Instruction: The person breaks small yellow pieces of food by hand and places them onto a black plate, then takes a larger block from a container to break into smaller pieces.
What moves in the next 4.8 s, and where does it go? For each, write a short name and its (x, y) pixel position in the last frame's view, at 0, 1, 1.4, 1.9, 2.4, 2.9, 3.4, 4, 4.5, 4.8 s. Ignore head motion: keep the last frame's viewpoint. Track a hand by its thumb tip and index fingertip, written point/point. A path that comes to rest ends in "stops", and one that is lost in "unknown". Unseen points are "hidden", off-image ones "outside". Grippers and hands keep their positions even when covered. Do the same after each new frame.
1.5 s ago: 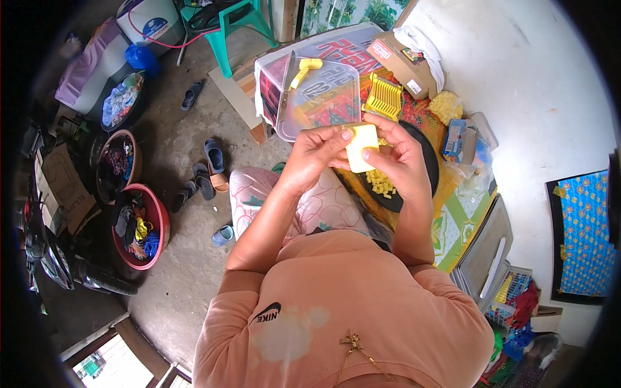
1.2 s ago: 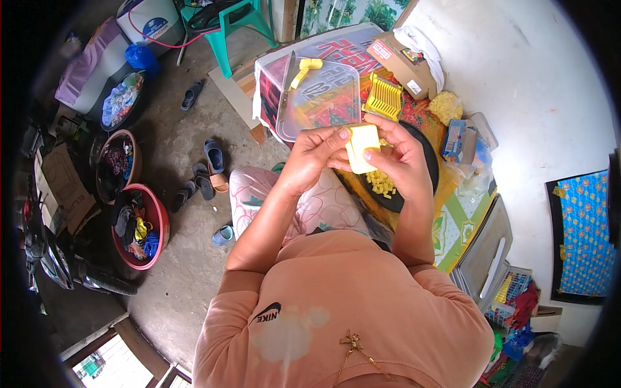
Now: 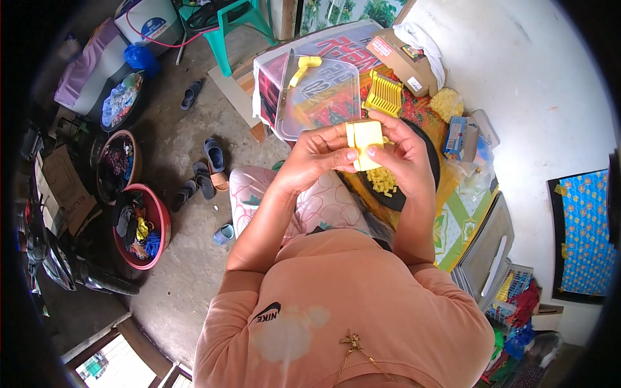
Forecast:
yellow cheese block: (368, 144) (371, 141) (371, 142) (372, 140) (350, 108) (339, 109) (342, 113) stops
yellow cheese strip: hidden (353, 145) (351, 145) (347, 143) (324, 134) (333, 130) (342, 147) (353, 156) stops
left hand: (355, 152)/(361, 127) (351, 141)/(358, 126) (346, 135)/(355, 125) (340, 133)/(351, 125) (317, 123)/(329, 122) (330, 137)/(332, 129) (352, 152)/(353, 143) (361, 163)/(364, 153) stops
right hand: (369, 150)/(371, 113) (371, 146)/(373, 113) (372, 147)/(373, 112) (374, 146)/(375, 112) (351, 109)/(354, 95) (341, 106)/(344, 91) (367, 154)/(363, 132) (378, 165)/(375, 140) stops

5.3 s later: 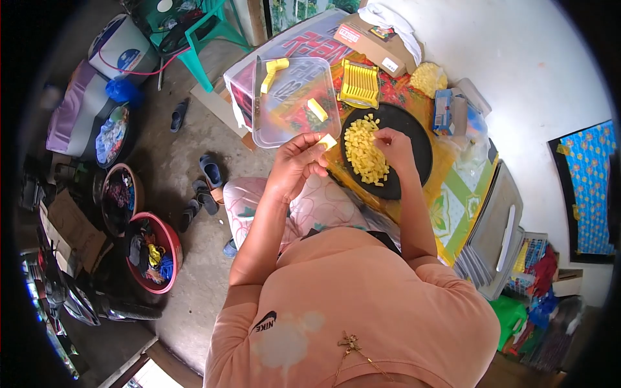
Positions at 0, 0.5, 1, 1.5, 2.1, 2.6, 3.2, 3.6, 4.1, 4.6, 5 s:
yellow cheese strip: (326, 143) (338, 150) (350, 152) (349, 143) (352, 145) (356, 147) (349, 142) (349, 147) (355, 150) (357, 153) (349, 145)
left hand: (321, 146)/(325, 137) (338, 154)/(339, 142) (353, 158)/(352, 144) (343, 144)/(346, 136) (354, 148)/(352, 133) (357, 151)/(355, 134) (341, 141)/(346, 133) (344, 148)/(344, 134) (353, 153)/(351, 134) (353, 155)/(354, 138) (345, 147)/(347, 138)
right hand: (376, 141)/(377, 134) (372, 142)/(368, 130) (370, 159)/(364, 136) (379, 125)/(379, 117) (371, 147)/(365, 130) (373, 153)/(370, 134) (383, 127)/(381, 120) (375, 129)/(370, 121) (369, 157)/(365, 136) (373, 158)/(369, 141) (382, 151)/(382, 145)

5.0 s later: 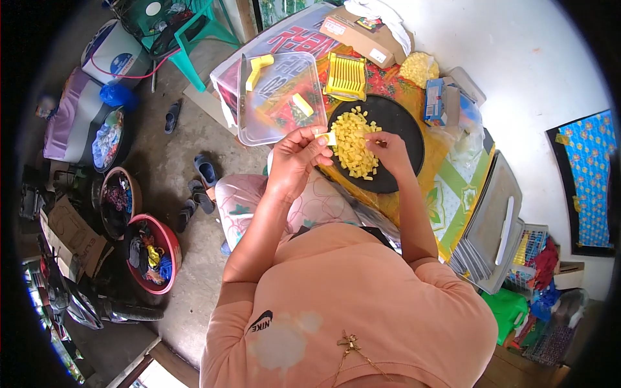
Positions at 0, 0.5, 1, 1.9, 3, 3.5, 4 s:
yellow cheese strip: (327, 139) (332, 143) (339, 145) (323, 139) (330, 143) (321, 136) (326, 133)
left hand: (322, 142)/(325, 131) (325, 144)/(327, 131) (333, 149)/(330, 127) (315, 143)/(316, 130) (325, 150)/(326, 135) (315, 140)/(317, 130) (323, 141)/(321, 131)
right hand: (368, 144)/(368, 137) (369, 138)/(371, 131) (351, 152)/(347, 136) (356, 114)/(358, 110) (342, 149)/(336, 132) (353, 110)/(355, 105) (340, 134)/(333, 115)

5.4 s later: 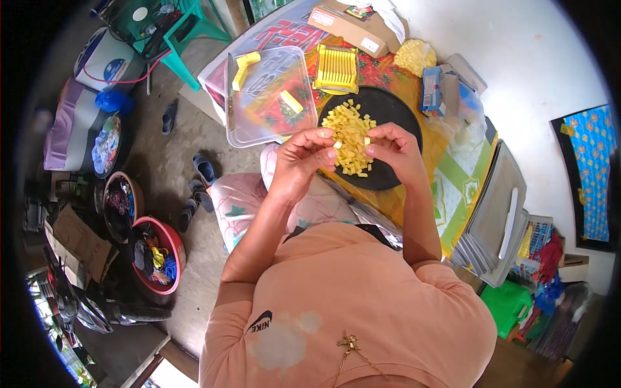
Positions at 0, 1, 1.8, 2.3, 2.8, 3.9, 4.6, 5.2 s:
yellow cheese block: (291, 102) (291, 102) (289, 97) (266, 113) (267, 127) (277, 134) (286, 144) (289, 145)
left hand: (332, 152)/(330, 135) (345, 159)/(345, 150) (275, 134)/(273, 130) (262, 130)/(263, 117) (266, 154)/(266, 131) (262, 145)/(270, 128) (263, 142)/(275, 135) (258, 135)/(273, 138)
right hand: (369, 148)/(369, 137) (367, 148)/(367, 141) (289, 103)/(293, 89) (272, 126)/(270, 105) (275, 145)/(277, 105) (286, 141)/(284, 111) (283, 137)/(279, 120) (283, 140)/(278, 123)

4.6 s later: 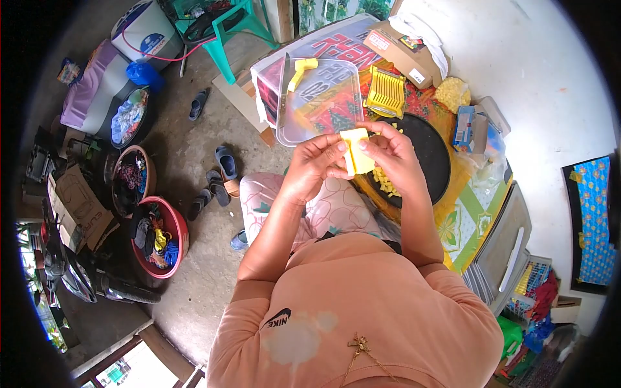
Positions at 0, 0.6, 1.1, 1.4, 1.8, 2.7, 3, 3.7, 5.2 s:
yellow cheese block: (359, 150) (360, 152) (364, 122) (338, 124) stops
yellow cheese strip: (347, 156) (346, 157) (337, 145) (330, 147) (336, 142) (358, 155) (360, 156) (352, 157) (372, 162)
left hand: (340, 144)/(349, 140) (336, 137)/(346, 143) (327, 133)/(342, 131) (326, 137)/(332, 135) (338, 143)/(337, 140) (357, 160)/(356, 152) (359, 160)/(357, 152) (352, 148)/(354, 150) (373, 164)/(375, 155)
right hand: (361, 144)/(357, 127) (360, 146)/(355, 130) (364, 117)/(364, 108) (337, 121)/(342, 115) (346, 120)/(340, 110) (371, 155)/(365, 137) (373, 156)/(366, 137) (398, 137)/(398, 128) (388, 167)/(382, 146)

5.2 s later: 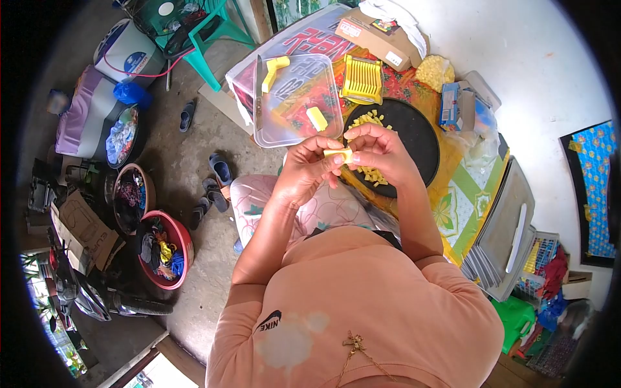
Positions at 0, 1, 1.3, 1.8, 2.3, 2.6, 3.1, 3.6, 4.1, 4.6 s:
yellow cheese strip: (338, 154) (333, 143) (340, 145) (340, 150) (336, 144) (339, 142) (342, 148) stops
left hand: (339, 156)/(340, 147) (328, 145)/(330, 138) (336, 150)/(337, 141) (334, 152)/(338, 144) (330, 144)/(334, 138) (335, 145)/(334, 139) (336, 151)/(337, 145) (336, 150)/(336, 146) (342, 150)/(343, 145) (340, 149)/(342, 144)
right hand: (355, 157)/(347, 136) (377, 122)/(376, 115) (356, 147)/(350, 131) (355, 148)/(350, 135) (374, 123)/(370, 117) (363, 130)/(356, 120) (352, 152)/(345, 138) (366, 141)/(360, 131) (391, 134)/(388, 125) (390, 134)/(392, 129)

